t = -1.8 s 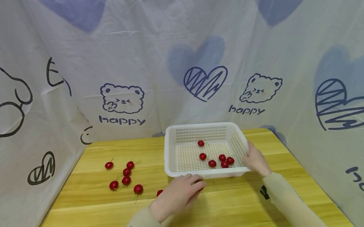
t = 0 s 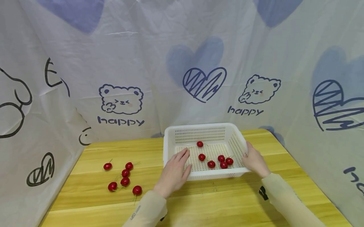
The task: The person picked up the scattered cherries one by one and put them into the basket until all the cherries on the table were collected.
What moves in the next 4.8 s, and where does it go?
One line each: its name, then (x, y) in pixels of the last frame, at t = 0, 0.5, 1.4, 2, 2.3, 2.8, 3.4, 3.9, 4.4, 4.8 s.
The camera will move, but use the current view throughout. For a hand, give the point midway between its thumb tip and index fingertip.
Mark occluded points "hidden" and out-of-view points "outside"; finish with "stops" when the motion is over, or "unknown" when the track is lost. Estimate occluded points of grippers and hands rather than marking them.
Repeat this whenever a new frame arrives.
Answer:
red cherry: (189, 161) (188, 162) (190, 170) (186, 171) stops
left hand: (189, 155) (191, 157) (189, 165) (186, 166) (185, 166) (184, 166) (184, 163) (170, 158) (149, 159) (129, 160)
right hand: (241, 147) (242, 147) (241, 148) (240, 148) (240, 147) (217, 151) (196, 172) stops

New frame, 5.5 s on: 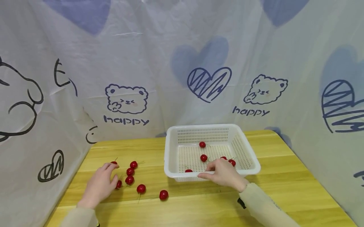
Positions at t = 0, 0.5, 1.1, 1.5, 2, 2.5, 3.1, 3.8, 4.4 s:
red cherry: (118, 184) (118, 184) (118, 184) (118, 184) (120, 183) (120, 184) (119, 185) (119, 178) (131, 165)
left hand: (120, 168) (125, 174) (128, 178) (128, 178) (127, 180) (125, 183) (124, 184) (125, 176) (136, 166)

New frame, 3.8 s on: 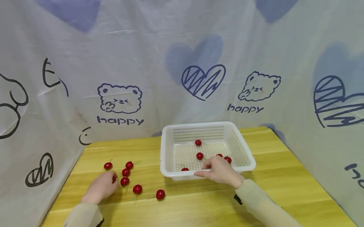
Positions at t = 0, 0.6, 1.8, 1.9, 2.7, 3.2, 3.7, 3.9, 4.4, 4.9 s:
red cherry: (114, 179) (126, 166) (163, 153) (166, 153) (174, 158) (179, 162) stops
left hand: (120, 177) (132, 166) (168, 151) (171, 151) (182, 155) (184, 154) (179, 157) (177, 162) (174, 169) (169, 172)
right hand: (197, 172) (197, 173) (197, 173) (197, 173) (197, 173) (197, 172) (196, 172) (197, 171) (216, 165) (214, 166)

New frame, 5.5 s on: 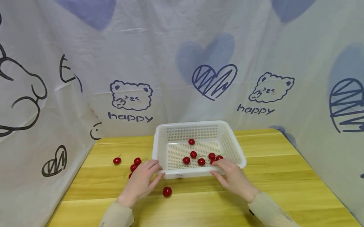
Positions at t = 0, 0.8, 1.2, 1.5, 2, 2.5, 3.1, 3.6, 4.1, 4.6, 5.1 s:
red cherry: (167, 192) (167, 192) (167, 192) (167, 192) (166, 193) (170, 195) (177, 205) (186, 208) (198, 197) (206, 177) (197, 185)
left hand: (164, 169) (133, 160) (139, 166) (151, 168) (159, 167) (160, 167) (171, 162) (176, 169) stops
right hand: (208, 166) (190, 185) (172, 194) (165, 196) (163, 199) (168, 202) (175, 203) (183, 205) (194, 194) (201, 175) (197, 180)

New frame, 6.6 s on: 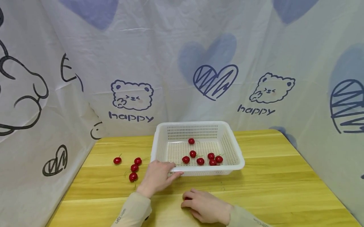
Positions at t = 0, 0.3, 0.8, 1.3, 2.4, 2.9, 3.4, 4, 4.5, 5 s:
white plastic basket: (196, 148) (196, 148) (196, 148) (196, 148) (196, 148) (196, 148) (196, 148) (197, 149) (202, 150) (203, 151)
red cherry: (187, 199) (190, 200) (195, 203) (203, 175) (222, 144) (223, 142) (223, 151) stops
left hand: (177, 170) (177, 170) (176, 170) (176, 170) (176, 170) (176, 170) (177, 171) (178, 170) (185, 167) (168, 156)
right hand: (184, 204) (186, 205) (190, 201) (196, 173) (214, 142) (212, 145) (210, 148) (203, 166) (213, 172) (213, 173)

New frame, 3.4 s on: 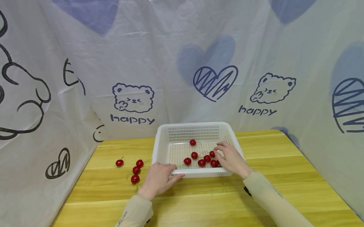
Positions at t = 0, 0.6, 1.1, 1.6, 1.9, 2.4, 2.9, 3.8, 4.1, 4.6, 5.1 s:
left hand: (178, 172) (179, 172) (186, 169) (169, 158) (155, 158) (152, 170) (154, 178) (156, 182) (155, 183) (155, 185) (152, 188)
right hand: (211, 149) (204, 167) (214, 173) stops

